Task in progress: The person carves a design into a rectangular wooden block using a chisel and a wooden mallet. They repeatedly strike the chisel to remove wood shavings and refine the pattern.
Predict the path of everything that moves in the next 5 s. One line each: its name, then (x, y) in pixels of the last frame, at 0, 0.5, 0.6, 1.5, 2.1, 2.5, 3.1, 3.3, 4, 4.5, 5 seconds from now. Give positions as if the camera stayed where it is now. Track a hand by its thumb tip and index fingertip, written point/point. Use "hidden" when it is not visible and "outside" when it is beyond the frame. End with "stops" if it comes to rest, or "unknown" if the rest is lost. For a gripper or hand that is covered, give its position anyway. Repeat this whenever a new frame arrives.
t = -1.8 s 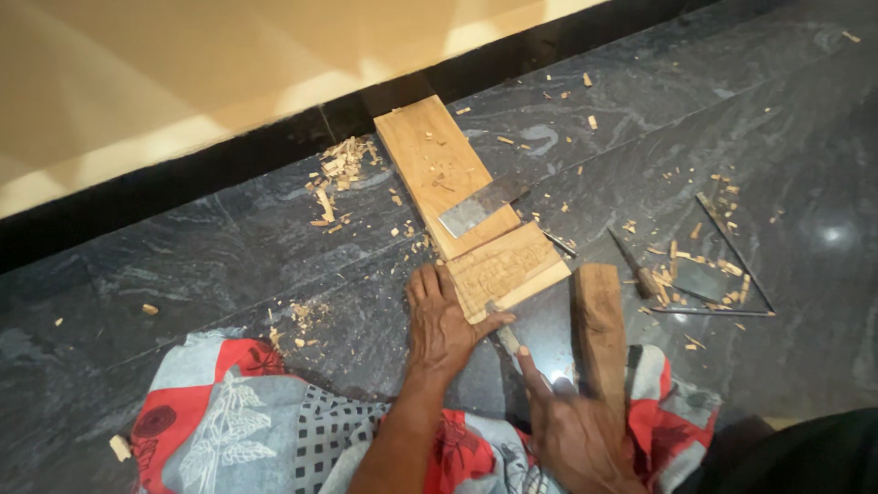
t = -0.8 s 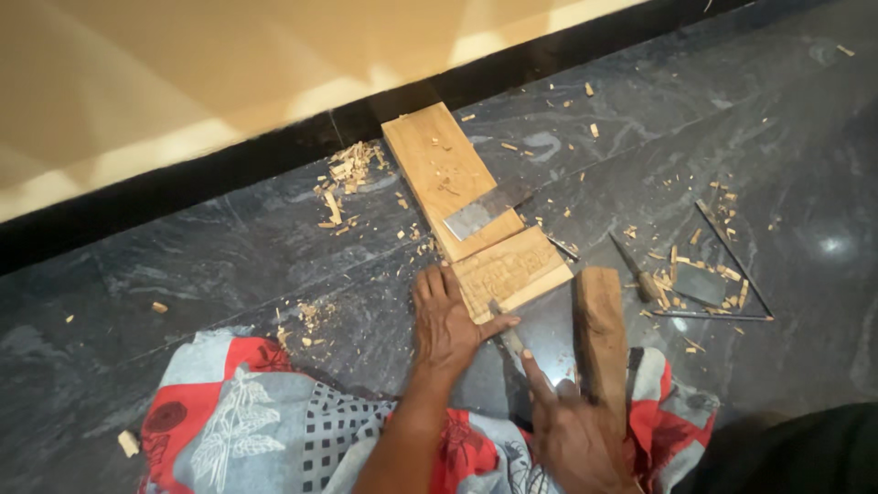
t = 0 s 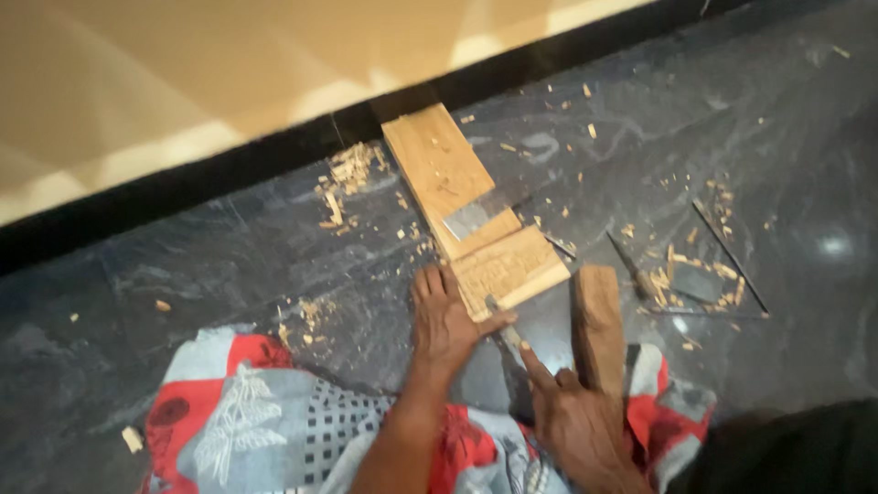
right hand: (537, 395)/(529, 346) (535, 403)/(526, 358) (539, 400)/(525, 354) (535, 402)/(526, 351) (535, 400)/(524, 355) (540, 399)/(528, 348) (540, 401)/(527, 355) (527, 393)/(524, 380) (532, 390)/(523, 346) stops

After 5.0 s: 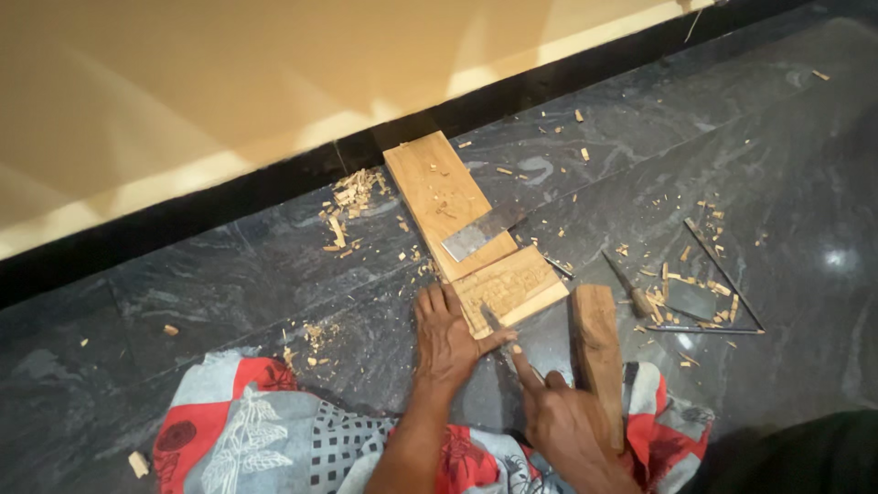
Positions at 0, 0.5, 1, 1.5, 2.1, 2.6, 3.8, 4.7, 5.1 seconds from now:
chisel with wooden handle: (520, 361) (518, 358) (526, 367) (608, 339) (644, 341) (625, 351) (539, 398) (551, 375) (547, 387)
left hand: (517, 336)/(448, 279) (517, 339)/(447, 281) (514, 334)/(446, 278) (546, 379)/(528, 340) (461, 299)/(494, 317) (473, 353)/(450, 279) (487, 351)/(437, 277) stops
right hand: (531, 398)/(517, 349) (527, 391)/(516, 349) (530, 382)/(524, 349) (612, 360)/(615, 324) (646, 362)/(646, 332) (621, 372)/(625, 332) (544, 417)/(538, 369) (551, 386)/(549, 352) (552, 421)/(546, 369)

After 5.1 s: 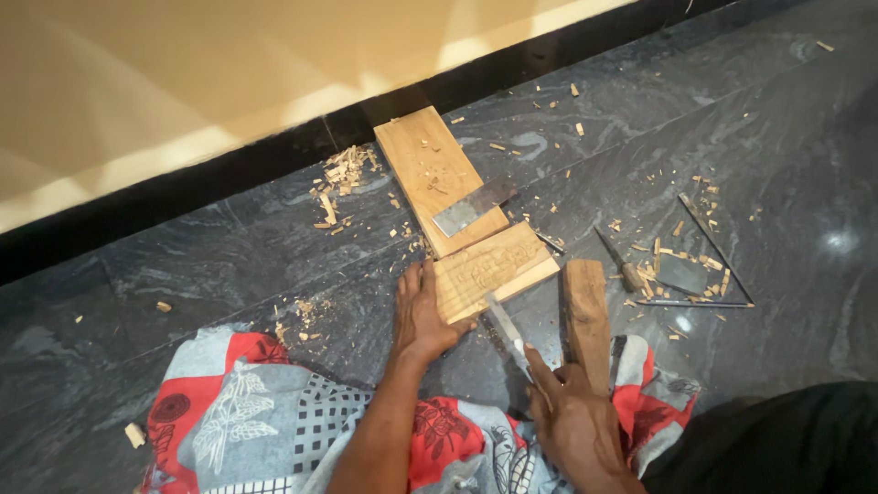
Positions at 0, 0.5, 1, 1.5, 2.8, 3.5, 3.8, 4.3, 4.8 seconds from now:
chisel with wooden handle: (530, 365) (526, 361) (525, 364) (525, 362) (566, 351) (596, 364) (591, 378) (581, 353) (398, 282)
carved rectangular wooden block: (491, 273) (490, 272) (489, 274) (490, 272) (492, 278) (502, 291) stops
left hand: (472, 326)/(426, 257) (472, 325)/(427, 258) (472, 326)/(426, 256) (472, 325)/(426, 256) (472, 332)/(415, 259) (561, 369)/(591, 327) (570, 373)/(590, 319) (571, 370)/(585, 327) (376, 262)/(411, 258)
right hand: (533, 398)/(528, 348) (530, 394)/(522, 346) (530, 396)/(522, 348) (531, 396)/(524, 347) (558, 380)/(566, 339) (608, 388)/(597, 358) (617, 408)/(602, 374) (594, 378)/(600, 318) (618, 330)/(637, 298)

